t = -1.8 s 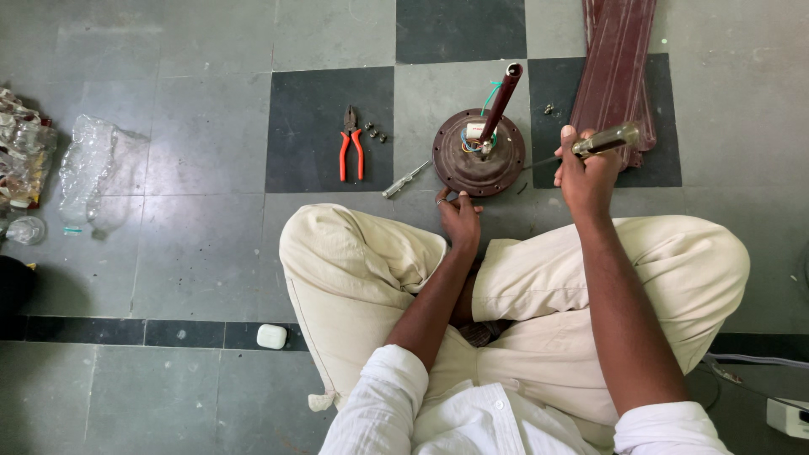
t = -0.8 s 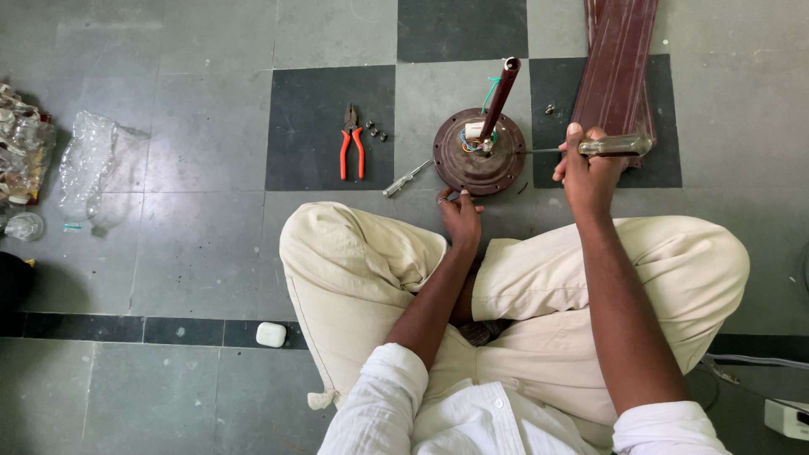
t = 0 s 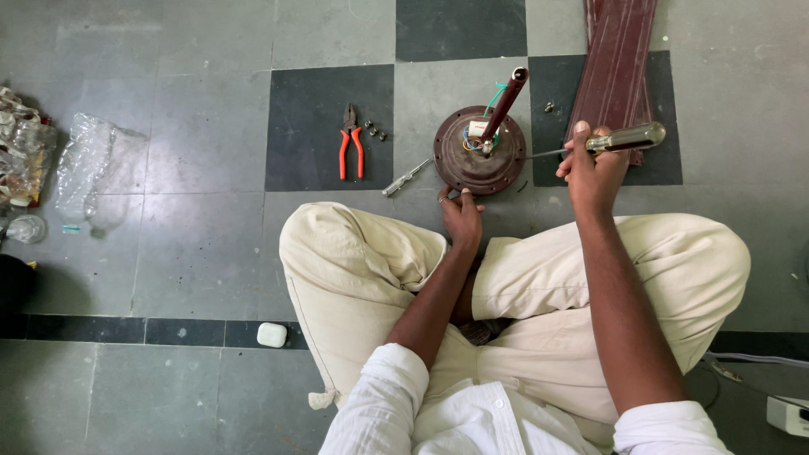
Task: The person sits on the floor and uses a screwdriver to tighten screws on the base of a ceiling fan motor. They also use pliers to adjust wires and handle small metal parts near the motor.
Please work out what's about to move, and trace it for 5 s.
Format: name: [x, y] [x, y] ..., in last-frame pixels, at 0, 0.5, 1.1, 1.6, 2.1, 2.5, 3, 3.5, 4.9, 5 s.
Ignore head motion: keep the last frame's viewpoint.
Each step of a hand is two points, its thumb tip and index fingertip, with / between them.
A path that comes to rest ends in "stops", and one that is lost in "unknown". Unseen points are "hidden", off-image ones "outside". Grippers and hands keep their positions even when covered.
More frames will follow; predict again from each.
left hand: [465, 190]/[453, 186] [467, 190]/[452, 185] [466, 190]/[451, 185] [467, 190]/[452, 185] [468, 190]/[452, 185] [469, 190]/[453, 186] [472, 191]/[452, 185] [472, 191]/[446, 182] [483, 190]/[484, 200] [491, 194]/[494, 202]

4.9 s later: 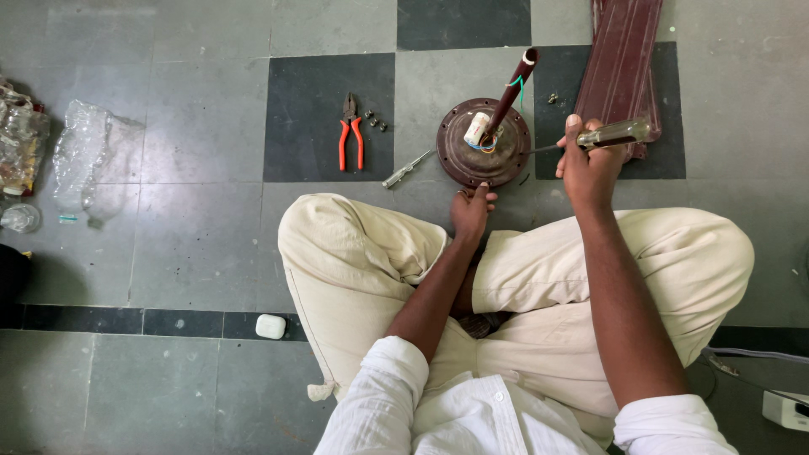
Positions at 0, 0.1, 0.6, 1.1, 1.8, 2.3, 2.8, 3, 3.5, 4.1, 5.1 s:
large clear-handled screwdriver: [587, 139] [591, 138] [596, 136] [580, 140] [581, 141] [582, 140] [580, 140] [578, 140] [585, 141] [581, 126] [520, 207]
left hand: [485, 182]/[485, 192] [492, 186]/[495, 195] [496, 194]/[498, 199] [467, 184]/[458, 181] [459, 178]/[444, 175] [483, 184]/[489, 196] [435, 182]/[450, 180] [431, 179]/[435, 169] [457, 187]/[466, 196] [478, 186]/[479, 193] [488, 181]/[452, 188]
right hand: [569, 117]/[567, 148] [572, 116]/[570, 148] [577, 115]/[573, 146] [561, 119]/[561, 143] [562, 119]/[559, 145] [565, 119]/[561, 148] [562, 119]/[559, 142] [561, 120]/[558, 144] [568, 120]/[562, 148] [553, 124]/[570, 116] [540, 153]/[546, 147]

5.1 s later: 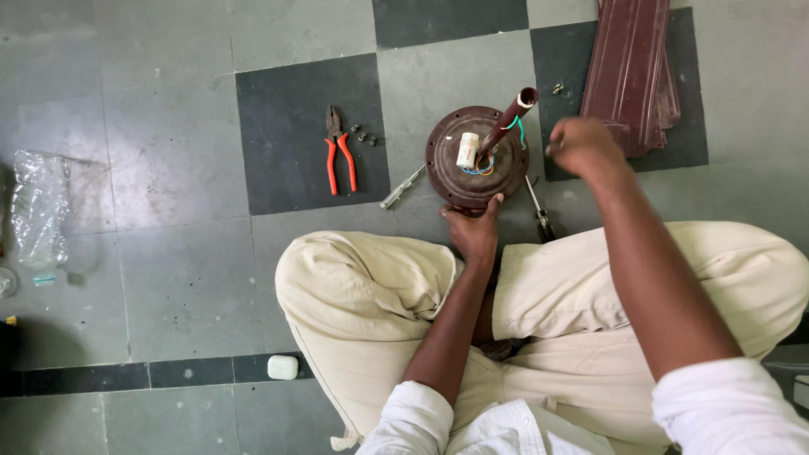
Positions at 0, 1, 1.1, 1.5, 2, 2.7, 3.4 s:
small metal screw: [557, 88] [554, 118] [546, 120] [531, 120] hidden hidden hidden
left hand: [499, 196]/[458, 205] [482, 201]/[460, 199] [484, 200]/[464, 198] [473, 203]/[472, 204] [475, 202]/[490, 207] [485, 205]/[485, 212] [494, 207]/[471, 213]
right hand: [554, 154]/[559, 144] [557, 113]/[555, 107] [550, 120]/[548, 115] [539, 121]/[541, 117] [554, 115]/[562, 111] [521, 185]/[527, 180] [519, 188]/[526, 182]

